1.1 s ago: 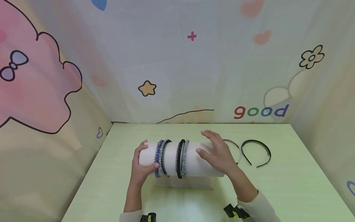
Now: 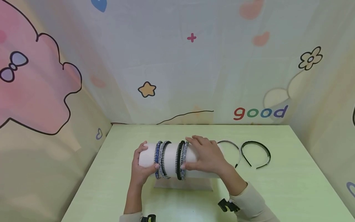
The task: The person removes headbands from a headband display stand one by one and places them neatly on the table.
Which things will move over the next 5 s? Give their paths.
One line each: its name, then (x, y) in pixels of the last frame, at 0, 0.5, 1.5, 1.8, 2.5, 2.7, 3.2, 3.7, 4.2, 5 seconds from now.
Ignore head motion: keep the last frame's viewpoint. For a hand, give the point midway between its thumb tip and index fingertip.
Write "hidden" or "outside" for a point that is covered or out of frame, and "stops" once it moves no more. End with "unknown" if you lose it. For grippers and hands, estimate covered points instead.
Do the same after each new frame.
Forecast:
silver-blue rhinestone headband: (183, 159) (184, 159) (189, 159) (194, 159) (204, 159) (206, 159) (214, 159) (215, 159) (214, 159) (221, 158)
right hand: (186, 149) (185, 152) (189, 154) (193, 153) (201, 154) (203, 154) (210, 153) (210, 152) (209, 155) (214, 153)

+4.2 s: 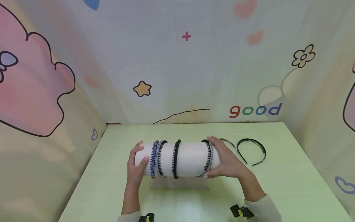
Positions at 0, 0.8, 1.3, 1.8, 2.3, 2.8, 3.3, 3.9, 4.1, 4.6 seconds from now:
silver-blue rhinestone headband: (210, 157) (216, 157) (220, 156) (226, 156) (229, 157) (232, 160) (236, 164) (241, 166) (247, 167) (264, 167)
right hand: (206, 153) (210, 151) (214, 150) (218, 150) (221, 150) (224, 152) (229, 154) (243, 156) (248, 156) (263, 158)

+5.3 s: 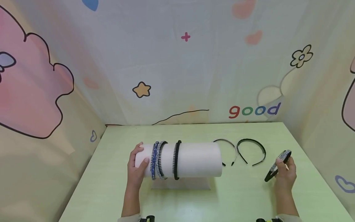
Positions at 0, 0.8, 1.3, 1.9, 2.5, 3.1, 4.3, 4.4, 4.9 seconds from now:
silver-blue rhinestone headband: (280, 162) (283, 149) (283, 147) (282, 149) (281, 149) (280, 149) (279, 147) stops

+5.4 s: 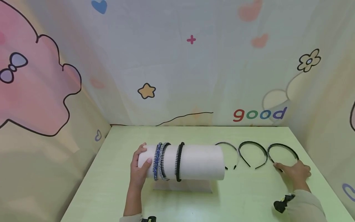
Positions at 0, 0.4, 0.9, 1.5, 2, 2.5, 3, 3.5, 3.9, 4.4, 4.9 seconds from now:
right hand: (281, 160) (284, 160) (276, 159) (259, 151) (245, 144) (231, 139) (220, 138) (211, 137) (202, 137) (185, 144) (179, 149)

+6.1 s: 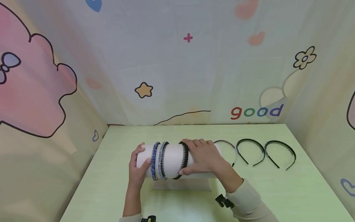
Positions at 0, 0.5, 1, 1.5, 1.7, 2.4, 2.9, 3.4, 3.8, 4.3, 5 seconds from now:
black toothed headband: (185, 159) (190, 159) (195, 159) (201, 158) (203, 158) (210, 158) (214, 158) (218, 159) (221, 159) (223, 159) (226, 159)
right hand: (184, 152) (188, 152) (193, 152) (198, 152) (200, 152) (206, 152) (210, 151) (214, 151) (217, 151) stops

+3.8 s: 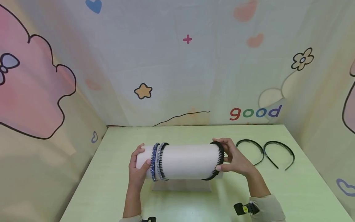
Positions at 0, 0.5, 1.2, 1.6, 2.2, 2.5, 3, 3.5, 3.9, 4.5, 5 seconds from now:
black toothed headband: (220, 159) (223, 159) (225, 160) (229, 160) (234, 163) (236, 166) (235, 172) (236, 175) (238, 169) (236, 172) (235, 174)
right hand: (216, 151) (217, 151) (218, 153) (220, 154) (224, 158) (227, 160) (233, 163) (237, 164) (235, 165) (232, 168) (233, 170)

